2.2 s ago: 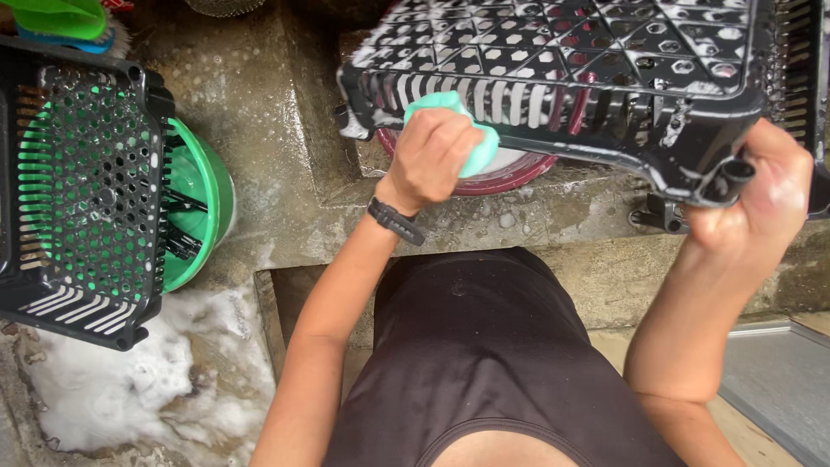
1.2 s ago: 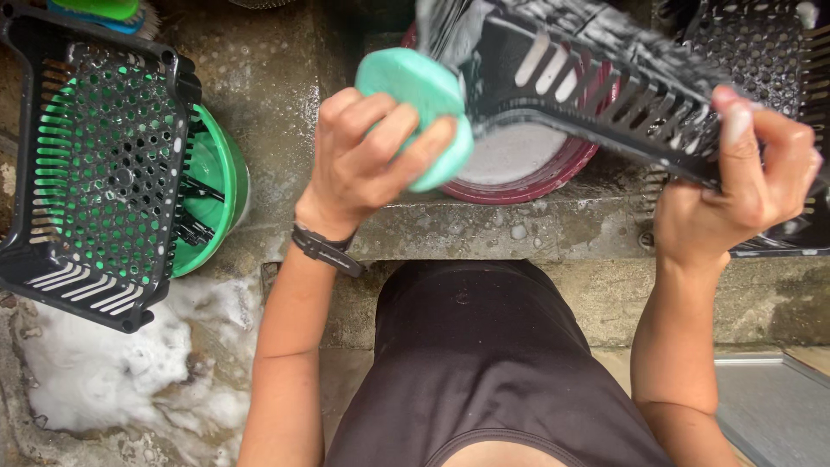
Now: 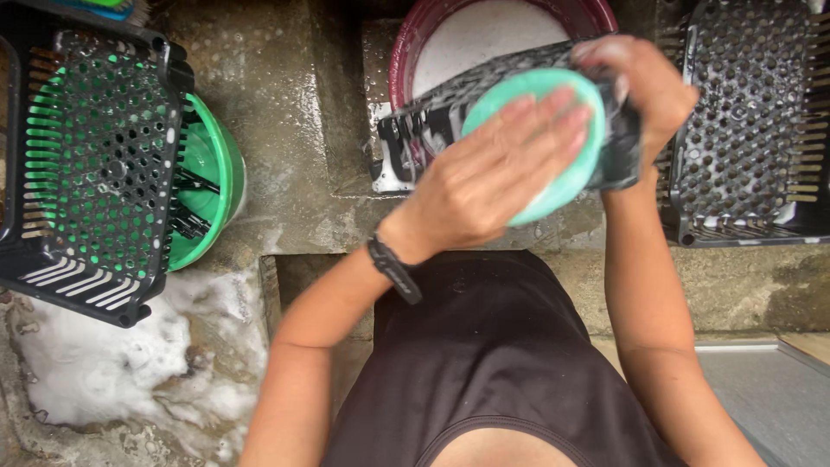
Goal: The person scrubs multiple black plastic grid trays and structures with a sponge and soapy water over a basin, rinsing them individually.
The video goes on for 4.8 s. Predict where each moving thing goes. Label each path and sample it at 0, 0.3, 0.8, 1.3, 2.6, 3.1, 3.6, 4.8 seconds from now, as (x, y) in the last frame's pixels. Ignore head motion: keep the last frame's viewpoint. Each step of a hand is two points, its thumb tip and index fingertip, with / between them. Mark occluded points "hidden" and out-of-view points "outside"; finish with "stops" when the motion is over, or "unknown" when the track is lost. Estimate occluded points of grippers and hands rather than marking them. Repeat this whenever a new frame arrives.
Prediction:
black plastic grid tray: (499, 114) (542, 112) (557, 102) (581, 100) (421, 103) (412, 107) (443, 93) (436, 103)
mint green sponge: (538, 140) (440, 137) (454, 95) (481, 102) (488, 93) (437, 90) (384, 86) (545, 98)
left hand: (530, 160)/(559, 125) (457, 167)/(467, 132) (414, 105)/(428, 57) (485, 125)/(494, 65) (484, 137)/(452, 55) (309, 126)/(310, 118) (324, 109)/(333, 97) (334, 92)/(341, 78)
right hand: (594, 69)/(590, 52) (622, 47)/(621, 41) (638, 105)/(641, 84) (630, 121)/(678, 95) (501, 90)/(501, 64) (538, 85)/(523, 57) (377, 94)/(386, 40) (551, 107)/(539, 61)

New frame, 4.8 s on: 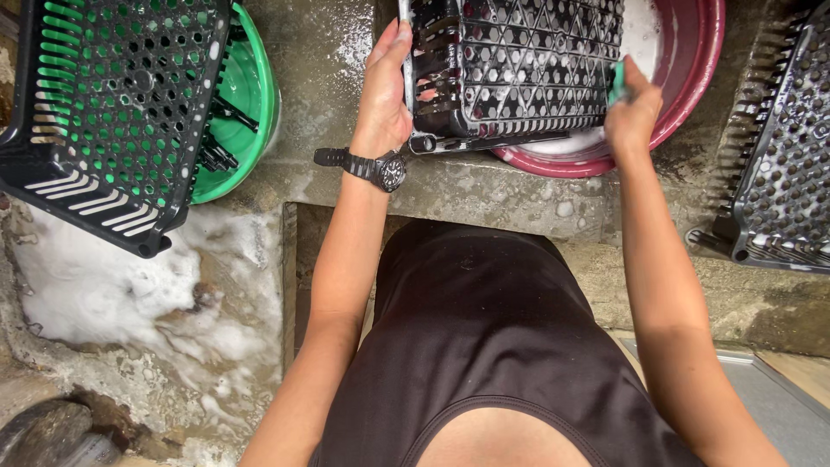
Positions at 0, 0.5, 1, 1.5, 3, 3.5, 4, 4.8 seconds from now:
black plastic grid tray: (512, 65) (539, 62) (537, 52) (521, 73) (537, 74) (576, 27) (511, 27) (513, 44)
mint green sponge: (619, 83) (488, 28) (472, 11) outside outside (524, 97) (566, 85) (615, 71)
left hand: (403, 30)/(409, 16) (414, 60)/(417, 62) (411, 64)/(422, 89) (416, 78)/(422, 101) (516, 38)/outside outside outside (389, 75)/(427, 63)
right hand: (623, 95)/(624, 40) (523, 51)/(498, 6) (492, 65)/(491, 10) (657, 11)/outside (574, 8)/outside (549, 119)/(542, 87) unknown

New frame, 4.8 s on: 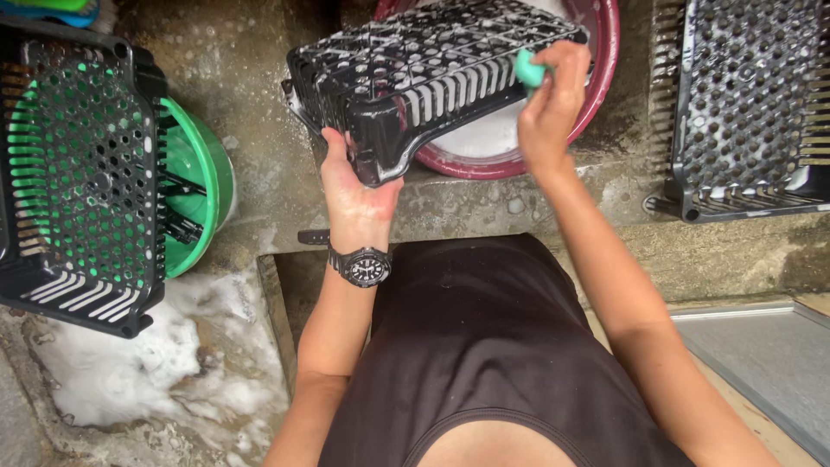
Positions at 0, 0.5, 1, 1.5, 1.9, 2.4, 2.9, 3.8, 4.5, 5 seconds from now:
black plastic grid tray: (428, 71) (419, 83) (442, 77) (414, 85) (391, 98) (407, 89) (428, 85) (391, 82) (407, 101) (422, 74)
mint green sponge: (529, 70) (594, 44) (610, 8) (602, 2) (500, 88) (462, 136) (579, 114) (524, 105) (492, 143) (409, 166)
left hand: (326, 127)/(357, 109) (290, 141)/(321, 123) (240, 134)/(275, 82) (316, 131)/(313, 141) (367, 201)/(352, 202) (408, 198)/(385, 199) (310, 88)/(305, 95) (362, 119)/(352, 102) (341, 98)/(343, 85) (374, 150)/(322, 127)
right hand: (535, 80)/(522, 64) (598, 57)/(598, 37) outside/(606, 1) outside (517, 97)/(486, 88) (481, 145)/(467, 131) (593, 102)/(585, 102) (529, 97)/(531, 85) (499, 132)/(498, 130) (420, 159)/(410, 152)

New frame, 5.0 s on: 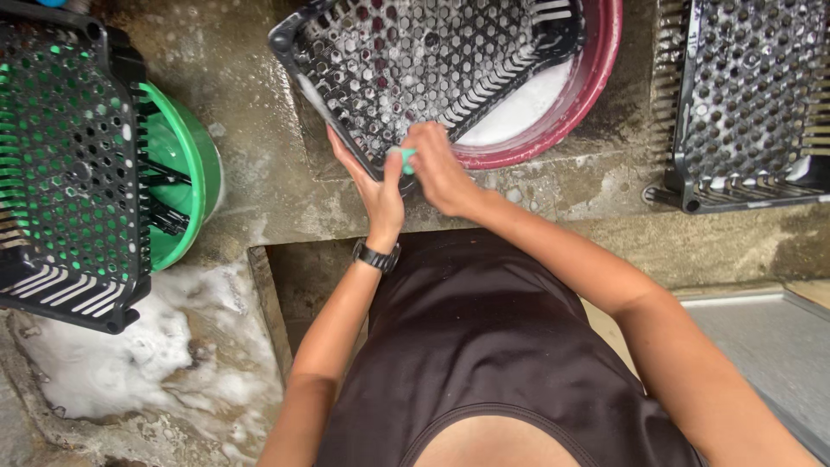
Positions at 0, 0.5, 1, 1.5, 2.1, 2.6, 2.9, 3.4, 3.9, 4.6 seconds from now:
black plastic grid tray: (421, 65) (416, 65) (412, 67) (427, 45) (408, 18) (401, 27) (414, 33) (414, 43) (371, 63) (435, 22)
mint green sponge: (407, 161) (509, 75) (519, 81) (524, 86) (494, 23) (462, 26) (451, 39) (432, 60) (392, 75) outside
left hand: (372, 144)/(317, 119) (337, 116)/(327, 99) (337, 108)/(327, 96) (515, 95)/(532, 66) (493, 29)/(500, 26) (442, 25)/(438, 17) outside (458, 72)/(458, 68) (437, 67)/(438, 60) outside
right hand: (418, 153)/(408, 146) (504, 89)/(497, 71) (520, 71)/(522, 58) (551, 45)/outside (521, 73)/(548, 36) (506, 73)/(550, 26) (504, 75)/(548, 28) (533, 27)/(550, 27) outside outside

